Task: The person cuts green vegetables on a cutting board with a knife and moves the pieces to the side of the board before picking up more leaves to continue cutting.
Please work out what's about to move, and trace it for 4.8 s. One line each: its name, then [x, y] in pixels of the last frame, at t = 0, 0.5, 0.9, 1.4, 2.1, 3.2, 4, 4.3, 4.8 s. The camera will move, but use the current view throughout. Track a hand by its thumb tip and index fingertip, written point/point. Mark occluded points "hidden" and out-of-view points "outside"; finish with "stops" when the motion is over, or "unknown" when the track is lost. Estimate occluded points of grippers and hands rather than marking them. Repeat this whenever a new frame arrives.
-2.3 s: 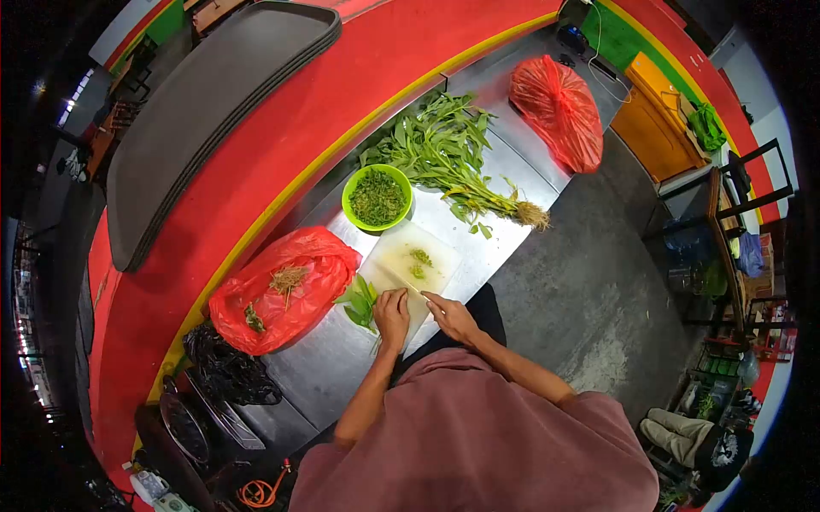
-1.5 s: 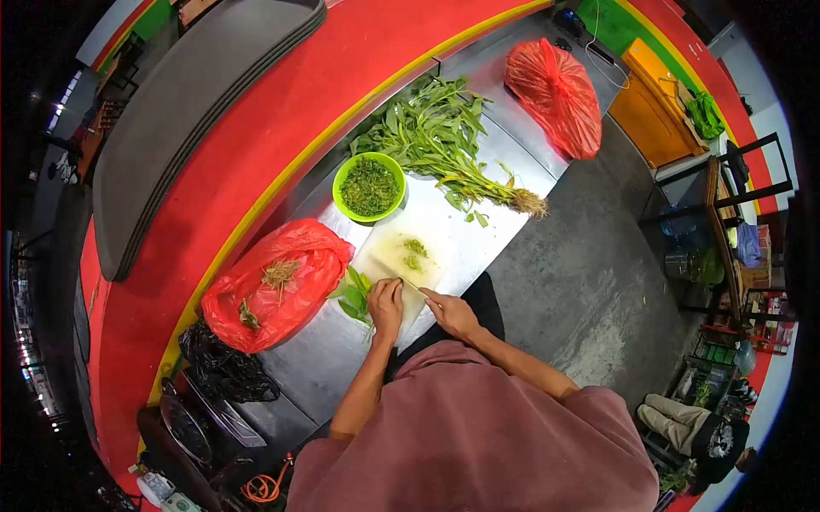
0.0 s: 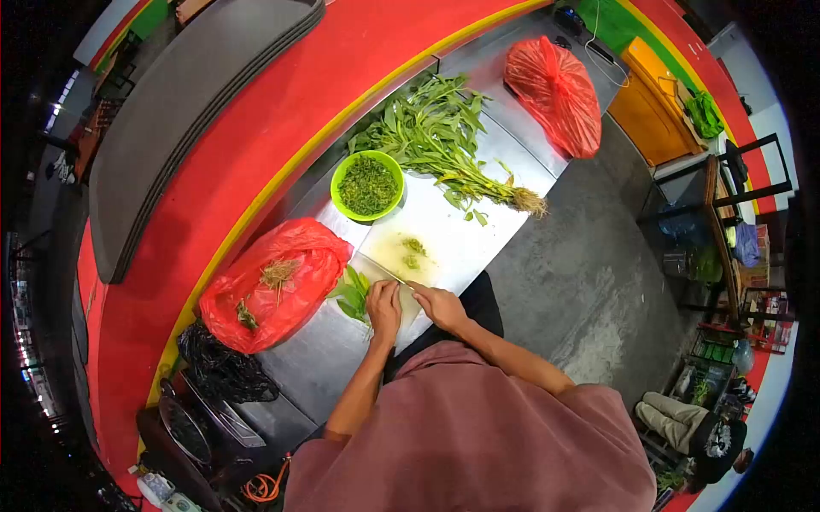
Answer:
right hand: [415, 292]/[410, 279] [412, 289]/[407, 277] [411, 290]/[408, 278] [411, 289]/[407, 278] [414, 296]/[412, 283] [415, 299]/[412, 287] [411, 296]/[409, 285] [410, 297]/[408, 284] [428, 283]/[424, 270]

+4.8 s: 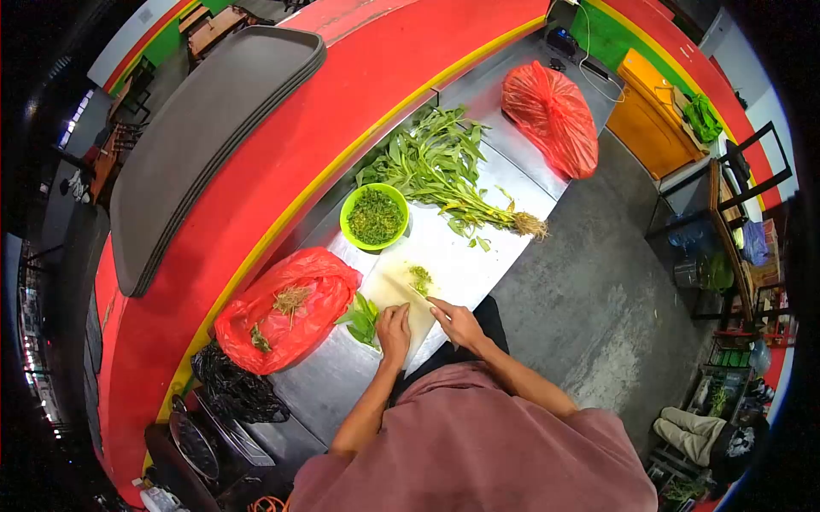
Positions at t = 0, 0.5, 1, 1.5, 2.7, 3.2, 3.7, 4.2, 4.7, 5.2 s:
right hand: [432, 307]/[430, 296] [439, 325]/[435, 315] [428, 315]/[424, 303] stops

